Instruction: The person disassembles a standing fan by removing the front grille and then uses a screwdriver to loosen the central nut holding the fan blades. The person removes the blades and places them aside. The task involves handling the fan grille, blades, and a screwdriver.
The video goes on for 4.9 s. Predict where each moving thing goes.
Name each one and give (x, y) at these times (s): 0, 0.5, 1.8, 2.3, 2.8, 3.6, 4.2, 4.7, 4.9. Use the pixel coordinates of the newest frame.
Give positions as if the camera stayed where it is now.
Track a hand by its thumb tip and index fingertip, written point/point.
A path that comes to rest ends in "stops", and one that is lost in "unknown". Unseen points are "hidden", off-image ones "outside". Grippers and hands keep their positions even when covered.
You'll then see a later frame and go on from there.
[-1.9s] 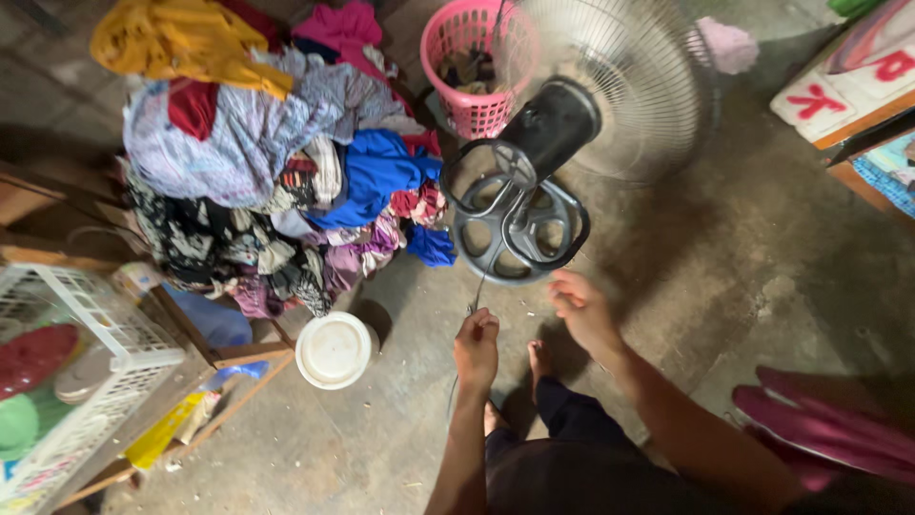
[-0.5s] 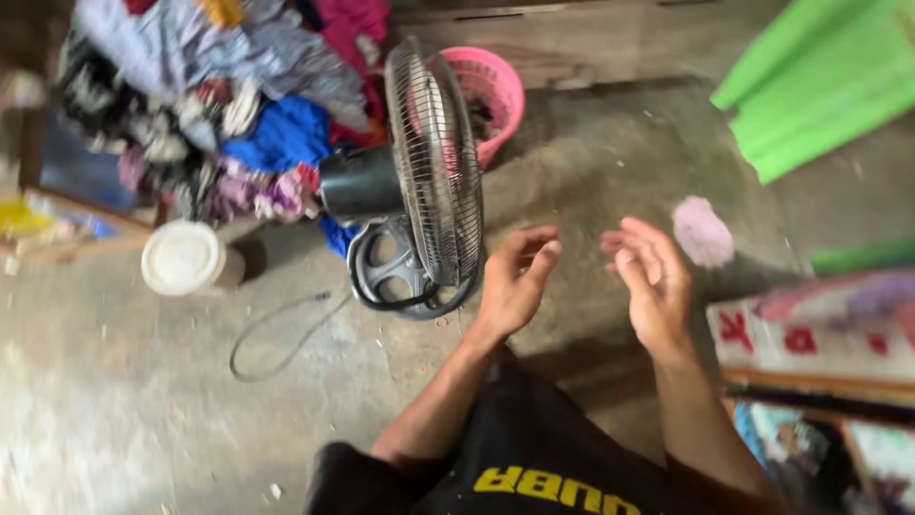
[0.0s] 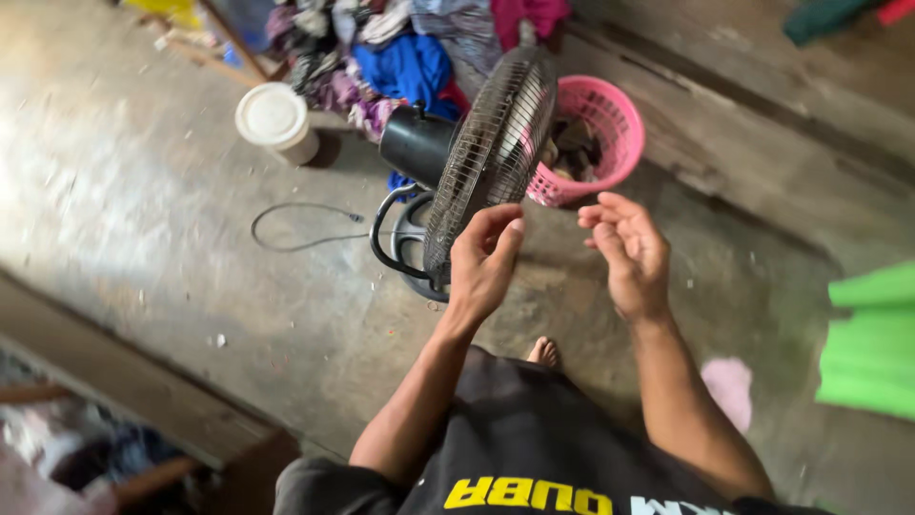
black standing fan with wire grille: (472, 164) (472, 164) (482, 160) (498, 148) (500, 170) (516, 164) (508, 180) stops
left hand: (516, 227)/(516, 211) (527, 185)/(516, 174) (508, 150)/(492, 120) (509, 162)/(493, 128) (472, 227)/(464, 204) (470, 257)/(463, 241) (470, 269)/(466, 258) stops
right hand: (601, 227)/(603, 198) (558, 168)/(556, 142) (517, 123)/(514, 105) (527, 124)/(524, 90) (503, 223)/(507, 187) (483, 249)/(490, 235) (482, 264)/(481, 256) (471, 267)/(474, 256) (474, 258)/(476, 252)

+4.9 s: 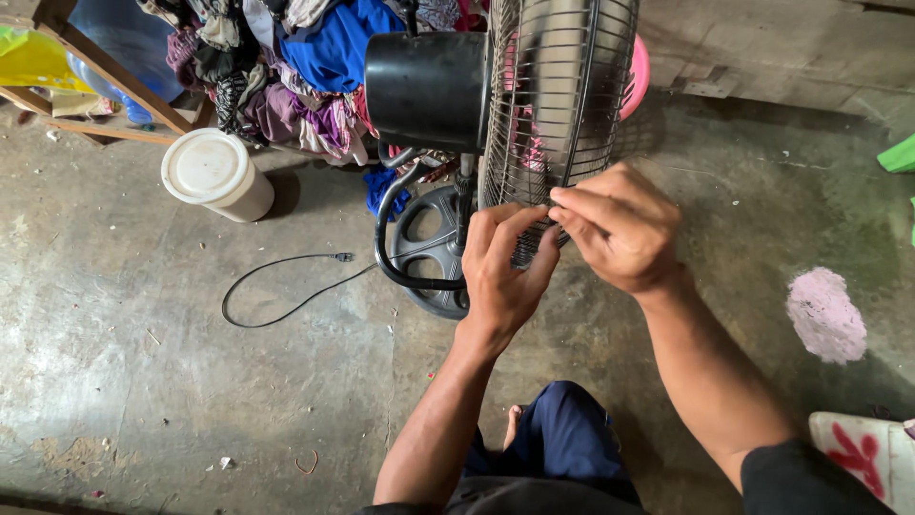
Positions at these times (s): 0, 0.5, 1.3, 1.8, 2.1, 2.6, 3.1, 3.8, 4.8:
black standing fan with wire grille: (518, 112) (513, 124) (513, 124) (513, 124) (513, 124) (503, 139) (498, 149) (509, 151) (517, 163)
left hand: (552, 233)/(539, 208) (556, 217)/(531, 169) (557, 201)/(558, 145) (535, 260)/(517, 237) (519, 263)/(496, 245) (516, 237)/(503, 237) (512, 236)/(500, 234) (505, 245)/(510, 232) (528, 237)/(492, 191)
right hand: (551, 204)/(558, 188) (589, 166)/(642, 106) (597, 205)/(632, 136) (593, 194)/(632, 130) (560, 210)/(600, 161) (526, 230)/(561, 207) (521, 244)/(533, 236) (516, 236)/(531, 234) (525, 231)/(534, 230)

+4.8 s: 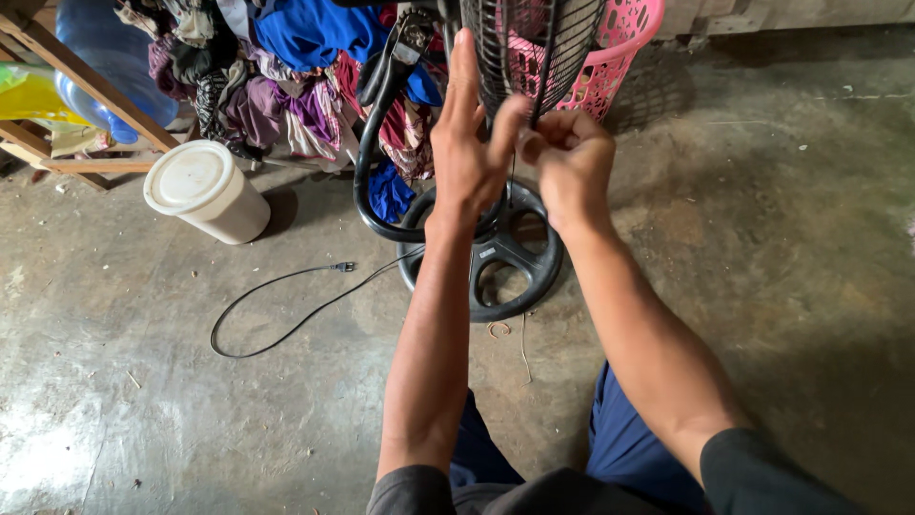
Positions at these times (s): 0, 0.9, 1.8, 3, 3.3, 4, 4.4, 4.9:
black standing fan with wire grille: (503, 64) (511, 69) outside stops
left hand: (522, 106)/(461, 44) (524, 94)/(467, 26) (559, 126)/(510, 70) unknown
right hand: (524, 134)/(535, 128) (546, 138)/(541, 143) (606, 113)/(654, 35) unknown

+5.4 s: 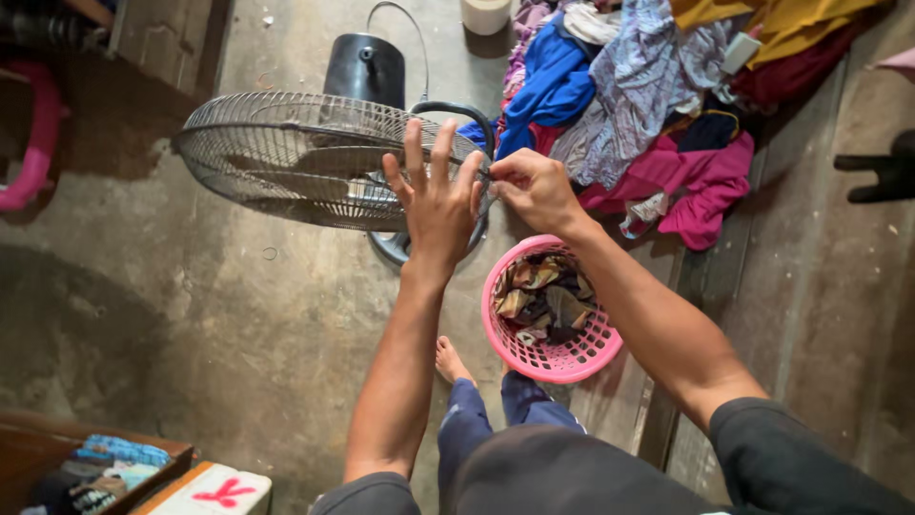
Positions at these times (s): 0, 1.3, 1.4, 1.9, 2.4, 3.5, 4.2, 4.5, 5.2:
black standing fan with wire grille: (343, 154) (349, 146) (351, 141) (341, 150) (349, 143) (347, 44) (350, 67) (345, 55) (359, 64)
left hand: (480, 182)/(476, 157) (484, 177)/(481, 166) (489, 181)/(481, 167) (484, 182)/(479, 170) (485, 185)/(481, 171) (489, 164)/(488, 156) (474, 143)/(481, 134) (473, 148)/(480, 139) (470, 151)/(478, 142)
right hand: (493, 186)/(493, 170) (490, 188)/(497, 168) (494, 186)/(502, 167) (501, 181)/(506, 180) (516, 177)/(515, 173) (517, 145)/(519, 122) (496, 132)/(495, 121) (497, 135)/(499, 125) (497, 141)/(497, 130)

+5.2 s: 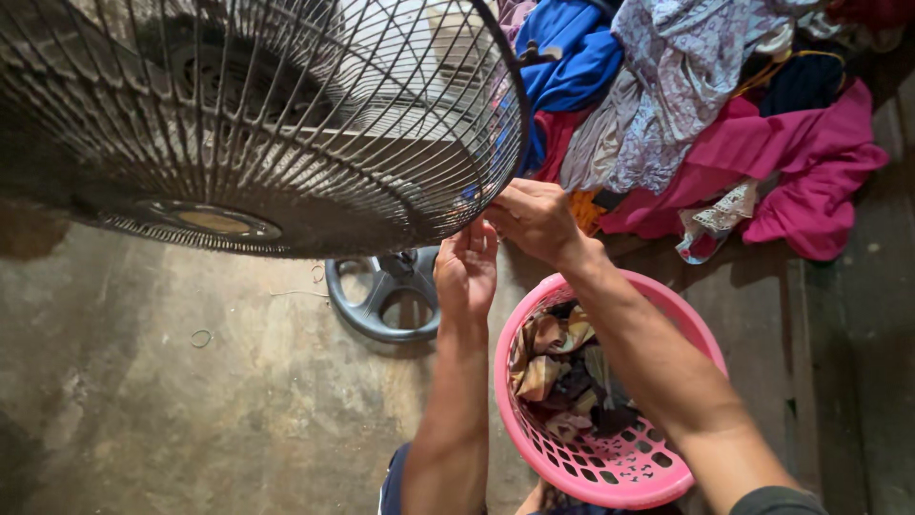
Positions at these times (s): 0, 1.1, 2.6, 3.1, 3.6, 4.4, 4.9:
black standing fan with wire grille: (265, 122) (260, 144) (266, 153) (261, 139) (272, 118) (277, 124) (283, 144)
left hand: (451, 225)/(460, 213) (447, 219)/(455, 203) (446, 214)/(457, 201) (448, 198)/(459, 182) (454, 202)/(462, 183) (462, 218)/(470, 200) (468, 231)/(471, 215)
right hand: (484, 211)/(482, 194) (462, 199)/(460, 201) (472, 198)/(488, 184) (471, 177)/(487, 162) (478, 178)/(493, 166) (489, 220)/(495, 217) (492, 220)/(500, 211)

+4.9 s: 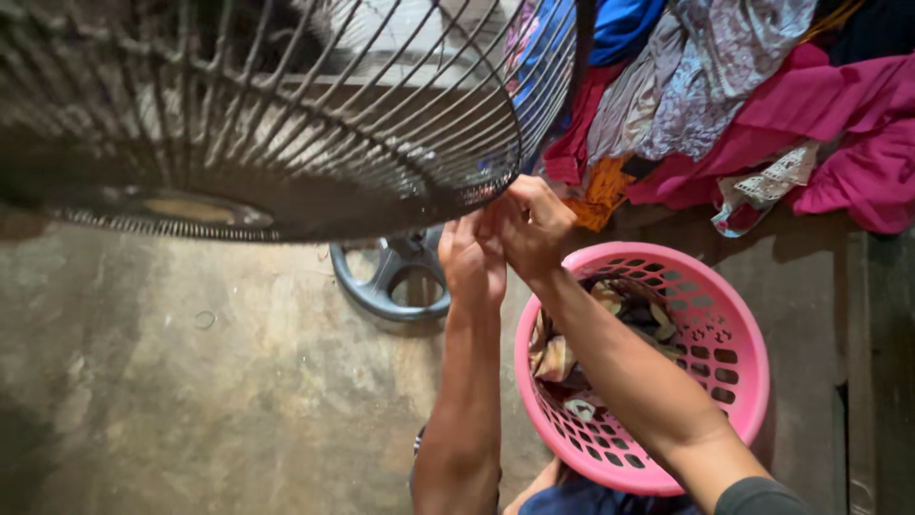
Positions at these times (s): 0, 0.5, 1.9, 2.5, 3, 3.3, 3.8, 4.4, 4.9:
black standing fan with wire grille: (279, 114) (287, 153) (369, 153) (363, 120) (380, 119) (381, 119) (375, 140) (386, 149) (394, 144)
left hand: (469, 205)/(471, 189) (326, 264)/(365, 217) (178, 221)/(222, 197) (204, 182)/(238, 168) (304, 219)/(342, 196) (307, 225)/(353, 201) (333, 230)/(358, 214) (372, 235)/(376, 221) (359, 229)/(366, 217)
right hand: (495, 192)/(503, 183) (494, 214)/(507, 206) (543, 213)/(567, 180) (529, 152)/(573, 129) (432, 221)/(436, 210) (426, 223)/(429, 215) (438, 230)/(425, 222) (422, 226)/(408, 224) (425, 220)/(415, 214)

